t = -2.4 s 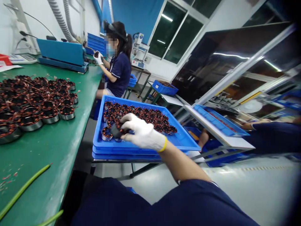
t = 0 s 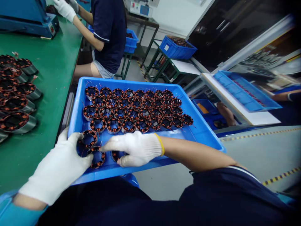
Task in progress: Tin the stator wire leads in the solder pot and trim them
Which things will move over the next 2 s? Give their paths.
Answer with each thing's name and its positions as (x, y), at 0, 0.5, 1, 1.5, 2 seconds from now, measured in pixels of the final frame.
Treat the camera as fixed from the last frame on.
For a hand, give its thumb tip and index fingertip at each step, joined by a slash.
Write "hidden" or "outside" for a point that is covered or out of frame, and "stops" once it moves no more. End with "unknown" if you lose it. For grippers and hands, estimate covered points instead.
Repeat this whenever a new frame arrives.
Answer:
copper-wound stator: (119, 154) (108, 139) (97, 140) hidden hidden
copper-wound stator: (87, 141) (89, 140) (81, 145) hidden hidden
copper-wound stator: (96, 158) (96, 157) (88, 164) hidden hidden
left hand: (91, 148)/(82, 134) (90, 149)/(81, 135) (64, 186)/(56, 164) unknown
right hand: (119, 160)/(102, 152) (113, 144)/(115, 142) (96, 143)/(87, 132) unknown

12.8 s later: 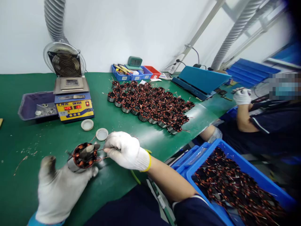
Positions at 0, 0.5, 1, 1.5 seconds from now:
copper-wound stator: (83, 158) (83, 158) (83, 159) (86, 167)
right hand: (104, 152)/(105, 154) (101, 161)/(106, 161) (93, 168)/(99, 167) (101, 150)/(99, 137)

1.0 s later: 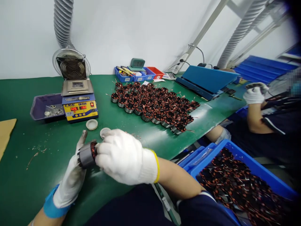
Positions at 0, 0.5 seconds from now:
copper-wound stator: (88, 155) (91, 164)
left hand: (81, 157)/(87, 139) (85, 151)/(90, 148)
right hand: (98, 164)/(104, 163) (105, 147)/(103, 136)

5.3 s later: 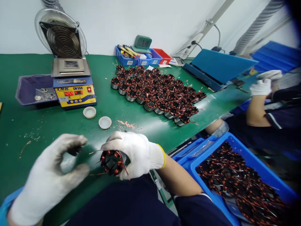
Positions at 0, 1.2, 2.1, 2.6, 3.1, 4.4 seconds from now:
copper-wound stator: (113, 161) (122, 158) (121, 122) (111, 119) (111, 114) (64, 40)
left hand: (87, 158)/(84, 153) (104, 157)/(96, 164) (105, 147)/(104, 151) (112, 156)/(113, 158) (112, 156)/(112, 158) (110, 150)/(108, 137)
right hand: (117, 175)/(100, 149) (126, 173)/(111, 146) (120, 133)/(116, 113) (109, 127)/(107, 115) (116, 120)/(107, 109) (75, 53)/(68, 43)

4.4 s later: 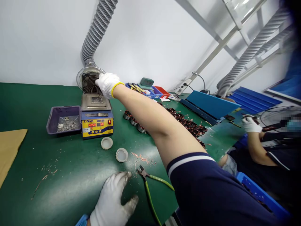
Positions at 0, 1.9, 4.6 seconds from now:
copper-wound stator: (100, 84) (120, 186) (123, 179)
green-handled cutting pliers: (150, 184) (151, 184) (162, 183)
left hand: (132, 192)/(130, 175) (136, 189)/(115, 173) (124, 188)/(120, 167)
right hand: (107, 93)/(102, 85) (157, 217)/(160, 175) (118, 193)/(125, 158)

